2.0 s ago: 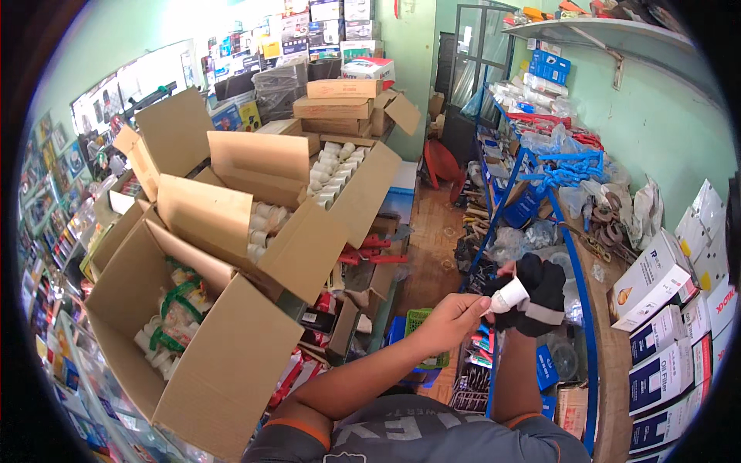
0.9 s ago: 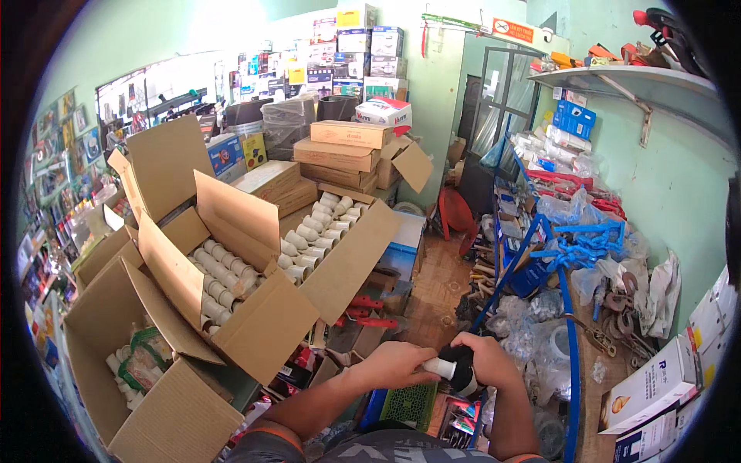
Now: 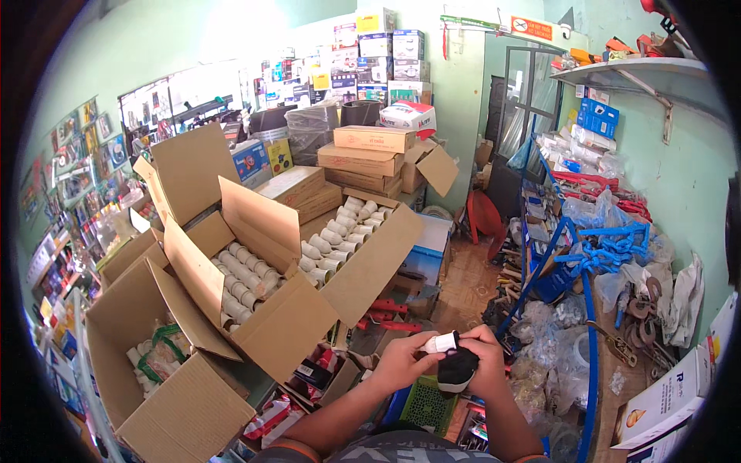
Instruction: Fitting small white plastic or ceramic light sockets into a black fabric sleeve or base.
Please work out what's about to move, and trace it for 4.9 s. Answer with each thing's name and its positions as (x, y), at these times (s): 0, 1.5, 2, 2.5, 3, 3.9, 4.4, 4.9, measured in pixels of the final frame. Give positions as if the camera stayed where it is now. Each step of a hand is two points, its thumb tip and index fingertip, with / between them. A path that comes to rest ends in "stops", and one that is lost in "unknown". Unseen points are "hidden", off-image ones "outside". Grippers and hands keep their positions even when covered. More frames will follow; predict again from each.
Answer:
black fabric sleeve with grey band: (457, 365) (447, 361) (437, 362) (419, 366) (394, 356) (328, 375) (329, 360) (333, 370)
white light socket with wire: (440, 344) (441, 352) (430, 347) (421, 344) (453, 364) (433, 422) (437, 409) (437, 409)
left hand: (441, 354)/(441, 341) (425, 363)/(422, 350) (425, 373)/(430, 363) (400, 348)/(412, 346) (395, 366)/(391, 354) (325, 391)/(325, 373) (327, 374)/(317, 352) (326, 373)/(320, 365)
right hand: (449, 359)/(454, 345) (441, 353)/(447, 343) (430, 364)/(435, 343) (414, 382)/(419, 339) (444, 366)/(450, 362) (424, 429)/(428, 429) (462, 275)/(458, 272) (374, 213)/(358, 208)

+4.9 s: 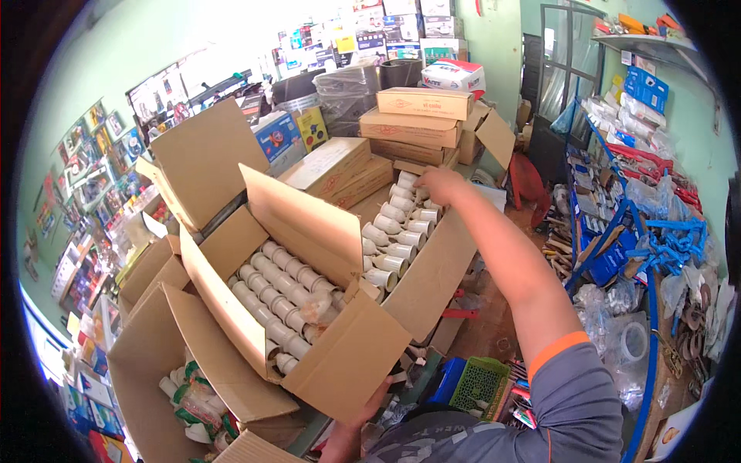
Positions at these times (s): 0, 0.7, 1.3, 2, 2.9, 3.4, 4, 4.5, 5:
black fabric sleeve with grey band: (391, 376) (419, 360) (460, 356) (517, 362) (509, 369) (514, 370) (516, 371) (510, 376) (509, 377)
white light socket with wire: (424, 189) (482, 185) (570, 305) (566, 330) (548, 333) (553, 328) (550, 332) (544, 337) (552, 337)
left hand: (384, 381)/(377, 371) (404, 384)/(419, 353) (452, 354)/(440, 318) (506, 365)/(522, 346) (499, 371)/(517, 345) (506, 371)/(525, 346) (508, 375)/(524, 348) (501, 378)/(517, 349) (496, 379)/(519, 348)
right hand: (432, 191)/(412, 185) (477, 196)/(479, 170) (566, 316)/(567, 282) (555, 347)/(557, 300) (545, 343)/(556, 301) (554, 334)/(559, 298) (552, 338)/(558, 300) (547, 344)/(551, 307) (556, 345)/(561, 303)

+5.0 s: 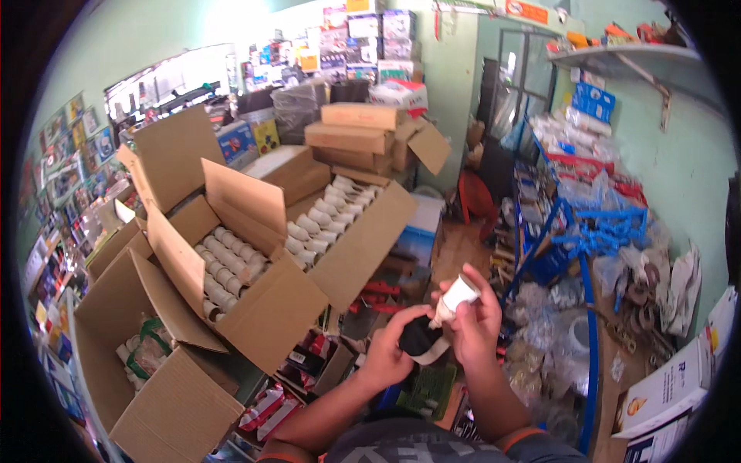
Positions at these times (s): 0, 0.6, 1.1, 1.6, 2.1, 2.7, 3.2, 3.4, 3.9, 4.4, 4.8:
black fabric sleeve with grey band: (421, 339) (423, 346) (428, 346) (401, 330) (422, 338) (429, 358) (405, 365) (390, 351) (413, 350) (409, 361) (429, 353)
white light socket with wire: (456, 297) (471, 292) (495, 281) (498, 282) (472, 301) (491, 308) (503, 305) (488, 304) (405, 310) (409, 332) (406, 326)
left hand: (411, 343)/(426, 310) (422, 344)/(426, 317) (423, 346)/(423, 311) (409, 326)/(388, 283) (440, 341)/(429, 296) (447, 349)/(435, 303) (416, 359)/(410, 328) (403, 335)/(398, 302) (432, 349)/(408, 284) (388, 367)/(393, 317) (404, 335)/(396, 308)
right hand: (460, 303)/(464, 268) (476, 296)/(482, 262) (500, 285)/(507, 254) (502, 286)/(512, 255) (468, 310)/(487, 268) (483, 320)/(505, 273) (504, 311)/(521, 271) (489, 311)/(500, 278) (426, 354)/(455, 294) (422, 354)/(421, 312) (436, 349)/(440, 312)

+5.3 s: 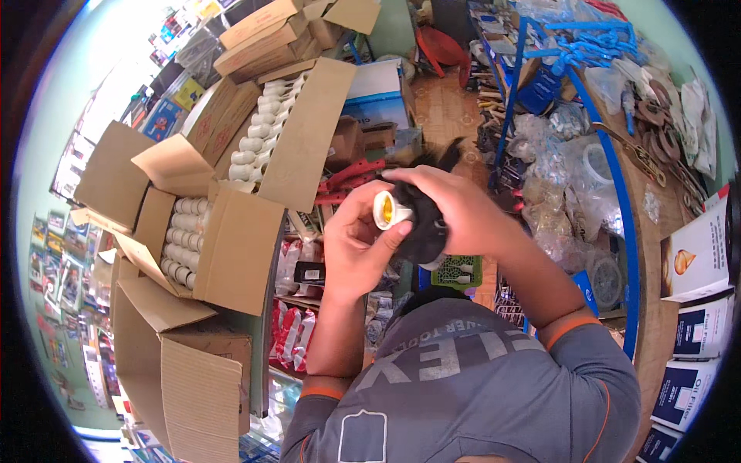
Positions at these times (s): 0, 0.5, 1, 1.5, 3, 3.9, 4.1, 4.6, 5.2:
black fabric sleeve with grey band: (421, 222) (440, 225) (444, 219) (451, 229) (476, 224) (450, 223) (455, 225) (457, 214) (461, 210)
white light socket with wire: (391, 211) (390, 219) (394, 212) (390, 215) (378, 211) (388, 215) (396, 220) (397, 213) (407, 211)
left hand: (404, 227)/(385, 188) (398, 245)/(384, 201) (400, 232)/(375, 182) (394, 238)/(366, 175) (371, 229)/(346, 163) (403, 234)/(376, 186) (412, 241)/(388, 193) (409, 236)/(376, 191) (420, 230)/(394, 183)
right hand: (414, 229)/(403, 166) (423, 237)/(409, 184) (426, 229)/(426, 194) (426, 243)/(442, 210) (434, 222)/(422, 189) (432, 234)/(419, 183) (427, 238)/(427, 168) (423, 223)/(438, 178) (433, 216)/(441, 180)

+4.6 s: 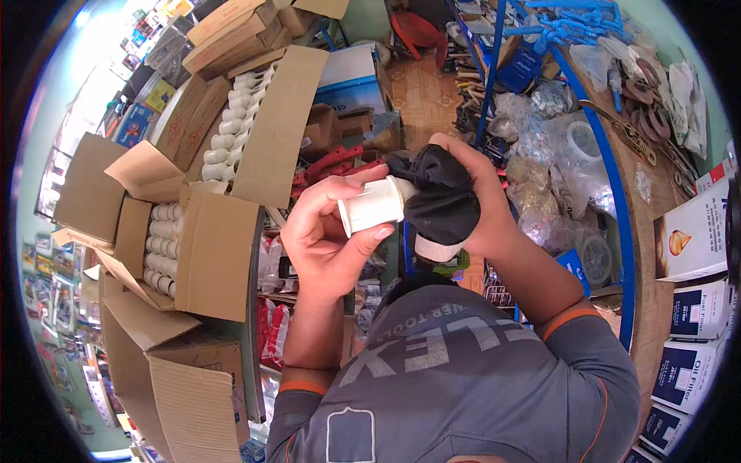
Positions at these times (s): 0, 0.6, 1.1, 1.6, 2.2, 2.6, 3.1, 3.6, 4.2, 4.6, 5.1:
black fabric sleeve with grey band: (440, 203) (445, 197) (443, 207) (440, 209) (443, 201) (447, 200) (444, 195) (423, 198) (431, 217) (436, 207) (431, 196)
white light socket with wire: (375, 205) (386, 202) (386, 205) (377, 207) (387, 215) (397, 218) (399, 226) (385, 221) (380, 238) (379, 208) (388, 216)
left hand: (389, 230)/(350, 183) (402, 222)/(369, 173) (401, 223)/(378, 180) (398, 220)/(377, 189) (410, 227)/(383, 189) (418, 228)/(399, 193) (416, 233)/(398, 201) (398, 226)/(385, 203) (398, 243)/(386, 221) (389, 218)/(363, 173) (401, 216)/(384, 192)
right hand: (404, 214)/(418, 164) (414, 205)/(421, 166) (415, 192)/(410, 163) (410, 218)/(421, 189) (417, 217)/(410, 179) (422, 213)/(416, 178) (420, 197)/(421, 176) (406, 199)/(402, 176) (408, 223)/(405, 193) (411, 212)/(414, 180) (411, 211)/(409, 180)

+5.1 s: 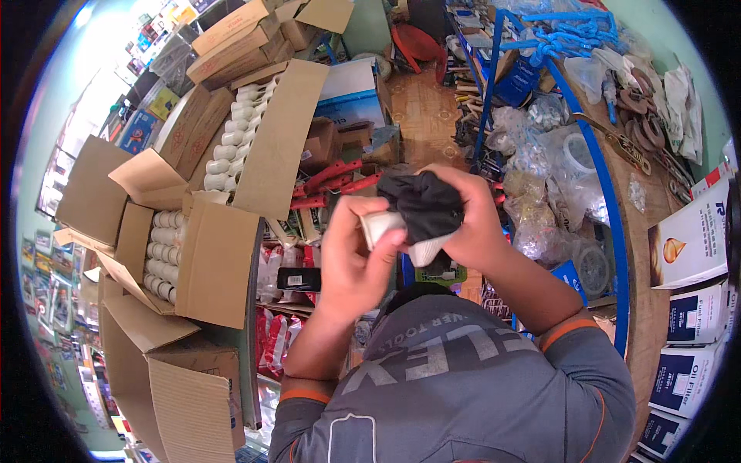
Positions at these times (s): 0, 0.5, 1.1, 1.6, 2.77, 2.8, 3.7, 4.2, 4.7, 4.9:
black fabric sleeve with grey band: (425, 211) (431, 215) (490, 173) (520, 163) (556, 164) (559, 165) (540, 252) (548, 269) (532, 269) (521, 287)
white light socket with wire: (383, 229) (383, 224) (389, 223) (362, 245) (366, 237) (366, 238) (431, 248) (438, 243) stops
left hand: (395, 230)/(380, 206) (403, 236)/(345, 182) (399, 237)/(315, 163) (376, 261)/(329, 198) (372, 253)/(361, 229) (373, 252)/(362, 228) (434, 253)/(437, 245) (423, 272)/(423, 255) (434, 267)/(433, 263) (437, 261)/(434, 261)
right hand: (405, 225)/(403, 194) (415, 222)/(408, 182) (495, 160)/(471, 130) (527, 157)/(492, 129) (573, 148)/(552, 124) (569, 151)/(557, 129) (555, 233)/(550, 229) (560, 254)/(555, 250) (540, 254)/(533, 254) (522, 279)/(526, 273)

